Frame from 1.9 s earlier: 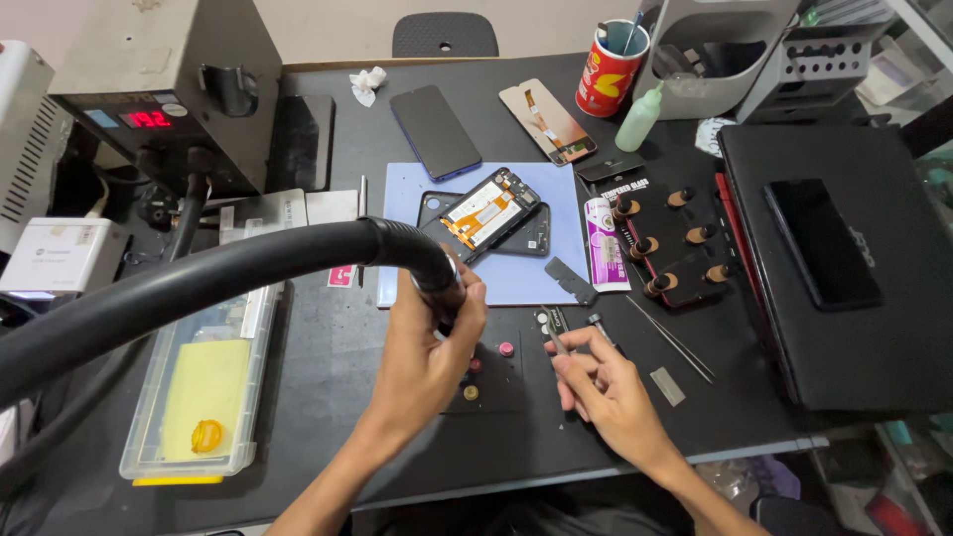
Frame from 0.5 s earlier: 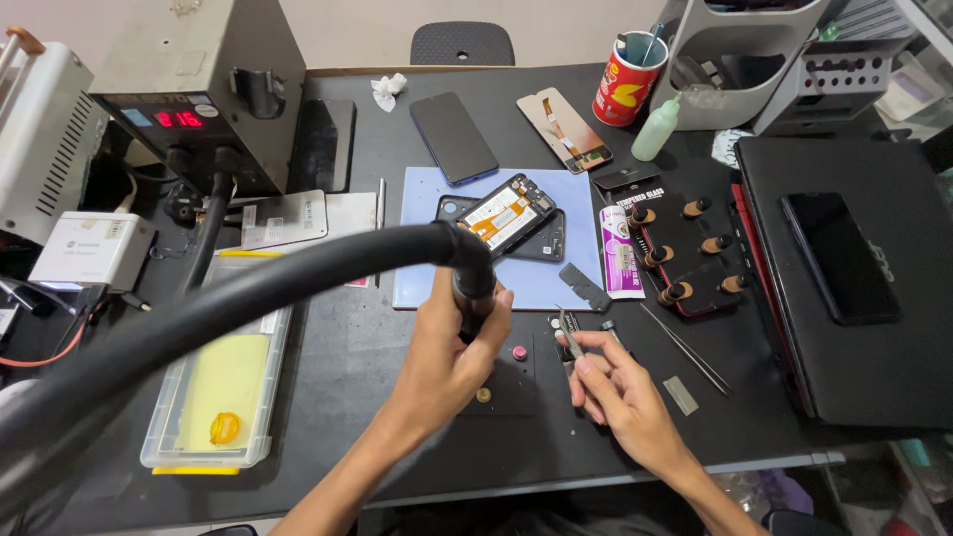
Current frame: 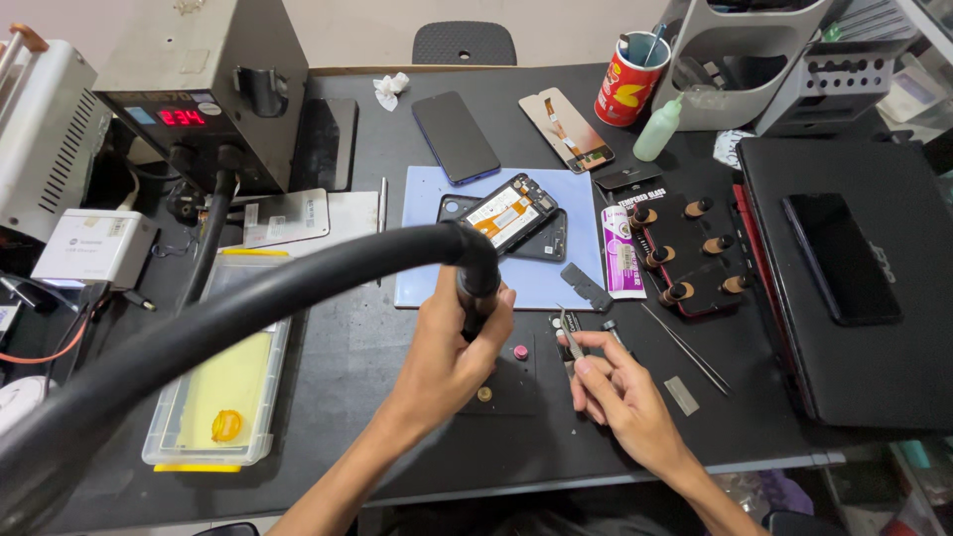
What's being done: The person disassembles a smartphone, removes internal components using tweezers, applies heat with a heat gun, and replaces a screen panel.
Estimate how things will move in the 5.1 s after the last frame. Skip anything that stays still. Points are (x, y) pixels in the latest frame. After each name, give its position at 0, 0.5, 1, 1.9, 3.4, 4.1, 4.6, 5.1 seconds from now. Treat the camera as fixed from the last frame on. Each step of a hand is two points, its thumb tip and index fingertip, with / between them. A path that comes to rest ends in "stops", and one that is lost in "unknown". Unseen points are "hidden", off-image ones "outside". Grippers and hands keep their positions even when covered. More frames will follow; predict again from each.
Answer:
curved silver tweezers: (575, 347) (575, 347) (574, 346) (574, 347) (573, 347) (575, 348) (565, 370) (538, 387)
left hand: (509, 305)/(494, 294) (512, 302)/(496, 293) (509, 302)/(496, 292) (516, 305)/(503, 296) (516, 302)/(502, 285) (525, 306)/(513, 298) stops
right hand: (581, 364)/(560, 342) (581, 365)/(560, 341) (579, 364)/(559, 342) (579, 364)/(558, 342) (579, 367)/(560, 343) (578, 367)/(559, 344) (571, 376)/(560, 377) (550, 392)/(535, 403)

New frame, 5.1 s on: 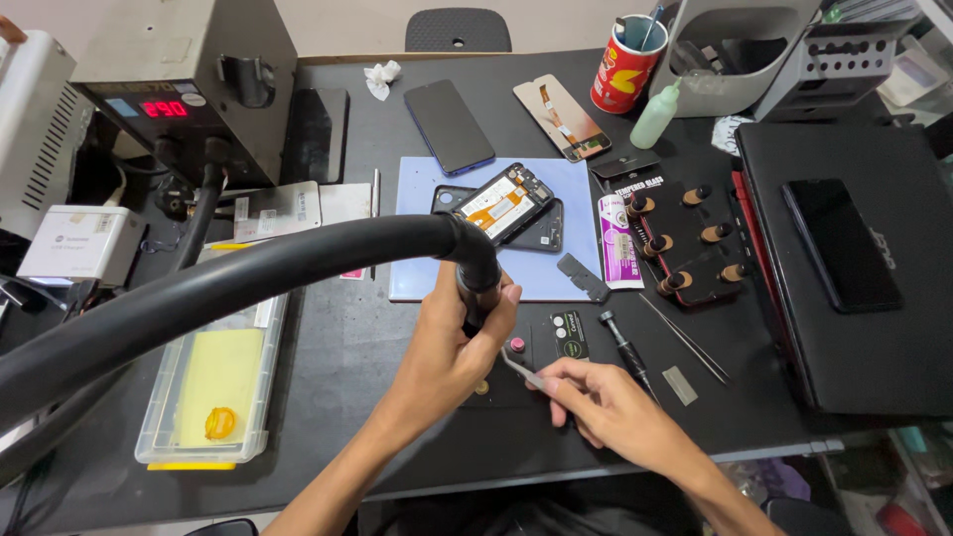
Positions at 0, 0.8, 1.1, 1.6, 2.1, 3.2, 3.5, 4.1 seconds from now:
black hot air gun handpiece with hose: (479, 286) (482, 287) (483, 288) (492, 292) (488, 285) (481, 282) (471, 276) (445, 276)
curved silver tweezers: (536, 380) (529, 380) (529, 379) (529, 380) (530, 380) (530, 379) (529, 377) (554, 371)
left hand: (516, 295)/(501, 287) (519, 299)/(504, 292) (519, 302)/(507, 292) (526, 310)/(514, 299) (521, 307)/(508, 296) (516, 301)/(503, 293) (507, 297)/(493, 284) (490, 286)/(470, 282)
right hand: (548, 384)/(533, 395) (541, 382)/(529, 397) (542, 379)/(529, 399) (542, 379)/(530, 398) (544, 380)/(532, 399) (542, 378)/(532, 398) (544, 378)/(533, 396) (562, 389)/(568, 379)

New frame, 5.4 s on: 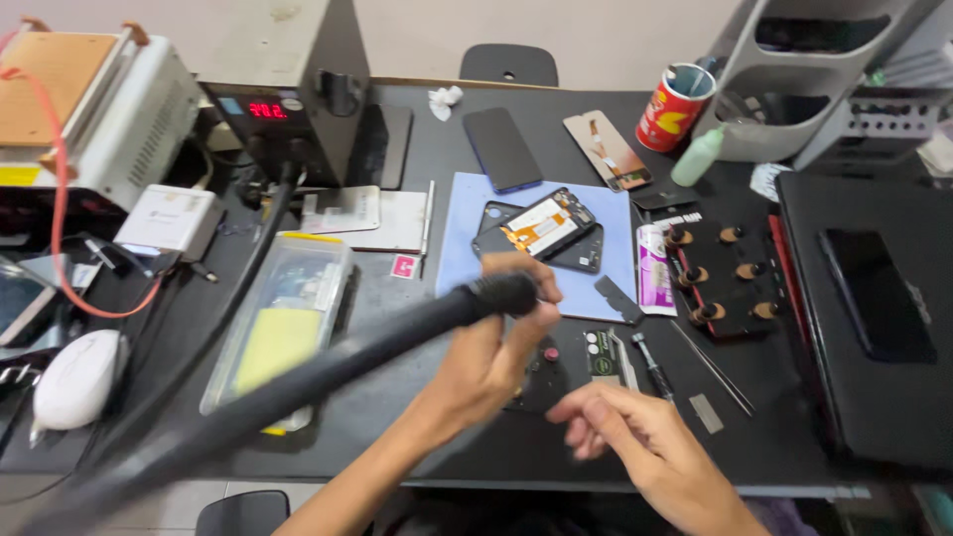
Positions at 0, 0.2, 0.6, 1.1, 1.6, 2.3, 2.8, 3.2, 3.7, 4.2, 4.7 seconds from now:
black hot air gun handpiece with hose: (515, 295) (518, 298) (452, 235) (361, 76) (324, 71) (332, 64) (338, 89) stops
black precision screwdriver: (655, 372) (655, 372) (655, 372) (655, 372) (655, 372) (655, 372) (655, 372) (655, 372) (655, 372) (674, 344) (674, 347)
left hand: (549, 308)/(544, 284) (518, 352)/(552, 309) (423, 346)/(463, 292) (390, 457)/(422, 416) (413, 374)/(389, 376) (426, 378)/(404, 368) (418, 380)/(404, 365) (456, 388)/(444, 345) (500, 404)/(493, 308) (497, 402)/(499, 318) (519, 411)/(513, 326)
right hand: (589, 402)/(557, 408) (594, 337)/(520, 356) (485, 259)/(449, 275) (400, 99)/(370, 121) (360, 86)/(335, 130) (330, 106)/(341, 131) (387, 145)/(395, 135) (592, 239)/(594, 230) (629, 388)/(641, 370) (664, 374)/(676, 354) (662, 357)/(673, 334)

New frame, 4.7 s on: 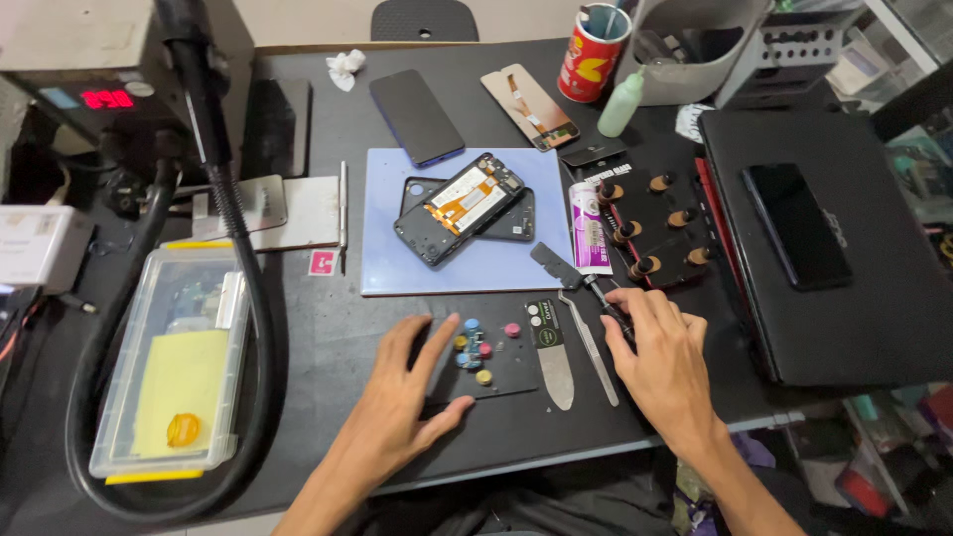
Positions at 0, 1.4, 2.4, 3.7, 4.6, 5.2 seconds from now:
curved silver tweezers: (591, 350) (601, 333) stops
black circuit board holder with colored pins: (479, 353) (481, 351) (482, 348) (422, 254) (317, 154) (309, 150)
left hand: (466, 404)/(448, 317) (470, 400)/(408, 305) (469, 407)/(457, 300) (405, 307)/(374, 232) (420, 304)/(397, 257) (423, 302)/(398, 255)
right hand: (604, 324)/(612, 299) (602, 349)/(603, 322) (588, 352)/(594, 316) (453, 308)/(435, 204) (346, 196)/(340, 122) (336, 195)/(333, 120)

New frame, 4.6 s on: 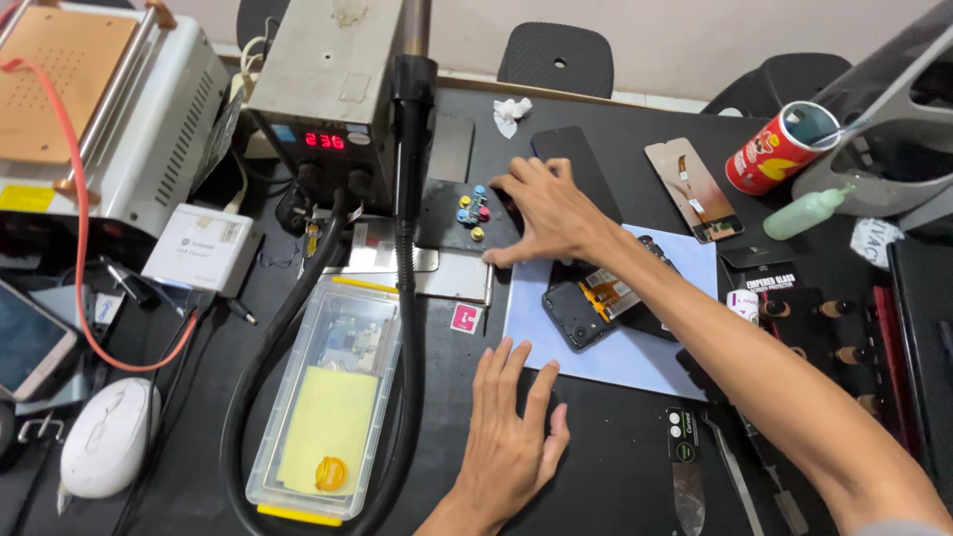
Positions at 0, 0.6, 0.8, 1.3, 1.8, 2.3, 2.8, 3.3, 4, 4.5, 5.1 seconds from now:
opened smartphone with battery and orange flex cable: (603, 298) (603, 298) (603, 298) (603, 298) (603, 301) (592, 361) (588, 489) (598, 493) (597, 494) stops
black plastic motherboard cover: (570, 316) (570, 316) (570, 316) (570, 316) (570, 316) (557, 338) (595, 411) (613, 426) (606, 426) stops
left hand: (560, 411)/(551, 363) (562, 408)/(551, 359) (559, 409)/(548, 360) (553, 415)/(542, 365) (554, 418)/(547, 374) (589, 390)/(612, 363) (615, 465)/(613, 392) (599, 475)/(608, 437) (599, 476)/(613, 422) (607, 458)/(619, 428) (613, 461)/(621, 424)
right hand: (491, 266)/(497, 187) (481, 263)/(488, 181) (496, 258)/(498, 167) (630, 340)/(578, 268) (631, 343)/(602, 269) (603, 434)/(641, 359) (676, 463)/(672, 417) (648, 476)/(641, 409) (630, 473)/(629, 412) (631, 479)/(631, 416) (635, 481)/(630, 417)

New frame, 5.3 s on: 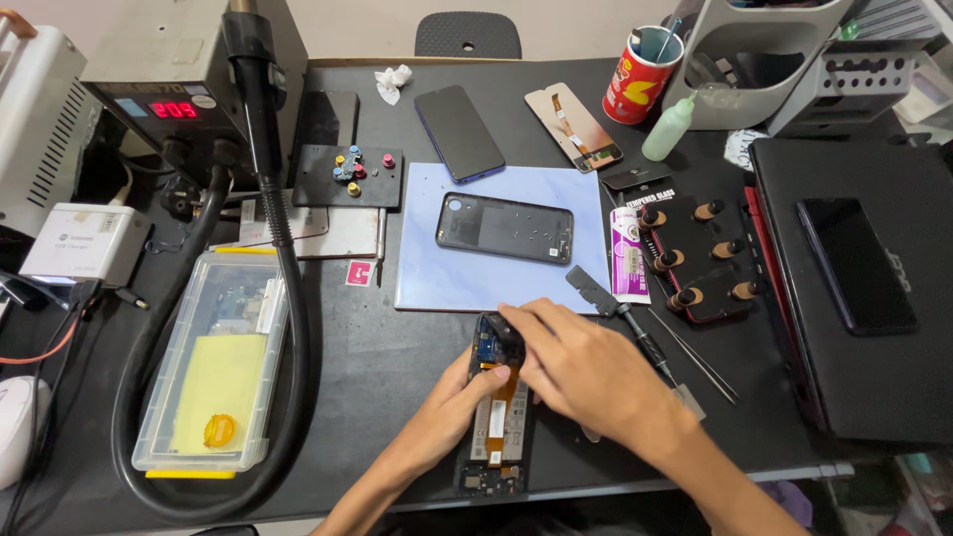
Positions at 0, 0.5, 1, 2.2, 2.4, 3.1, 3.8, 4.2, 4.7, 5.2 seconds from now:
black plastic motherboard cover: (506, 338) (571, 273) (518, 217) (457, 219) stops
left hand: (503, 369)/(520, 344) (509, 374)/(515, 315) (504, 371)/(513, 316) (504, 369)/(511, 313) (502, 374)/(505, 312) (498, 370)/(492, 310) (509, 382)/(503, 317) (508, 384)/(502, 318) (510, 386)/(504, 321) (514, 389)/(509, 324)
right hand: (522, 359)/(508, 309) (584, 286)/(577, 267) (520, 228)/(522, 190) (497, 239)/(460, 207) (505, 238)/(491, 216) (525, 366)/(529, 348) (524, 369)/(537, 356) (518, 372)/(524, 357) (512, 375)/(525, 361) (502, 377)/(512, 364)

